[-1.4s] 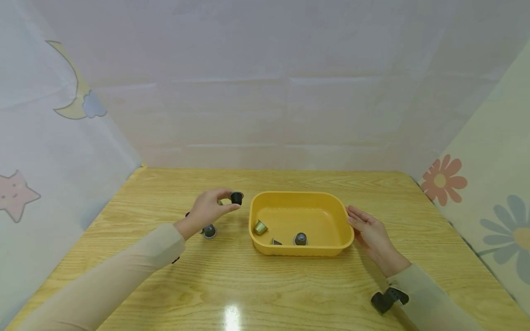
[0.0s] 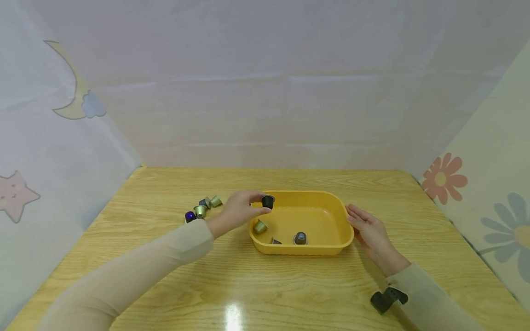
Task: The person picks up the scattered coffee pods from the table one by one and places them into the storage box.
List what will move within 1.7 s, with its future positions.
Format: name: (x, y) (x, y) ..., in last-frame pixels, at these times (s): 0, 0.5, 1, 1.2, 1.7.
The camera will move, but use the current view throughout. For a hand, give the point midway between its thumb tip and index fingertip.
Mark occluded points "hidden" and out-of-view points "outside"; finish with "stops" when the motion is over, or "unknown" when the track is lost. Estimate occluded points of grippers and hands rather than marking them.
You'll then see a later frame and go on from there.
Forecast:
black coffee pod: (267, 201) (277, 206) (284, 210) (287, 211) (287, 224)
left hand: (275, 206) (285, 211) (292, 214) stops

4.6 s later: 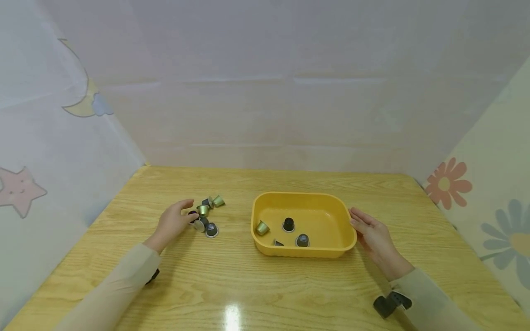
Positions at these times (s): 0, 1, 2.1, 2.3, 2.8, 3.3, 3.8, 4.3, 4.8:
purple coffee pod: (193, 215) (192, 216) (211, 208) (218, 207) (230, 209) (240, 209) (252, 208) (268, 210) (280, 213)
left hand: (200, 208) (197, 213) (216, 206) (222, 205) (235, 206) (245, 206) (258, 205) (273, 208) (286, 212)

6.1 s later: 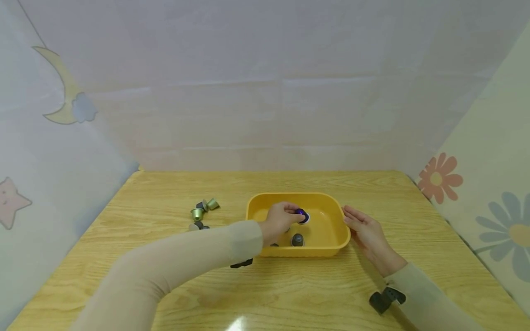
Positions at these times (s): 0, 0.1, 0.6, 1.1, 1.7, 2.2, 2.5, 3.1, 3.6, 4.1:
left hand: (308, 214) (310, 213) (314, 214) (306, 205) (282, 200) (268, 195) (260, 193) (237, 200) (226, 203) (212, 209)

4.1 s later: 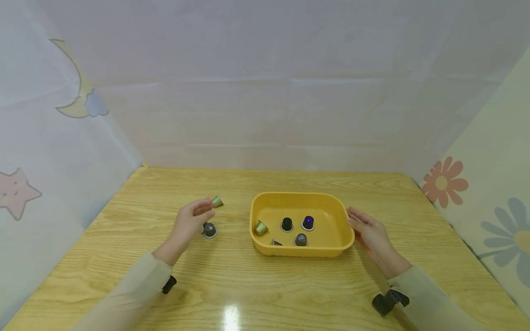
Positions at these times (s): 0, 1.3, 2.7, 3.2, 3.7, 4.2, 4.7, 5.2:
gray coffee pod: hidden (201, 222) (209, 216) (222, 216) (233, 212) (240, 209) (250, 207) (258, 206)
left hand: (217, 207) (206, 222) (215, 217) (228, 217) (239, 213) (247, 210) (257, 208) (266, 208)

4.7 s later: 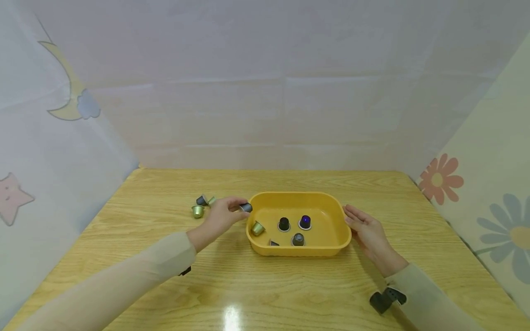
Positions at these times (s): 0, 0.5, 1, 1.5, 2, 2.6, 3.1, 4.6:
gray coffee pod: (246, 208) (254, 207) (260, 205) (264, 203) (263, 217) stops
left hand: (254, 208) (262, 208) (269, 208) (273, 205) (257, 198) (231, 202) (219, 211) (215, 229)

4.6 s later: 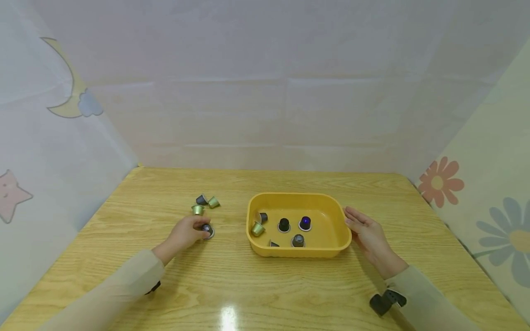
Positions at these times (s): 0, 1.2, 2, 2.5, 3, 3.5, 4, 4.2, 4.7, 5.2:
gray coffee pod: (207, 231) (230, 222) (250, 219) (265, 221) (270, 233) stops
left hand: (215, 229) (237, 221) (258, 217) (274, 221) (279, 222) (254, 212) (221, 208) (213, 208) (206, 206) (202, 206)

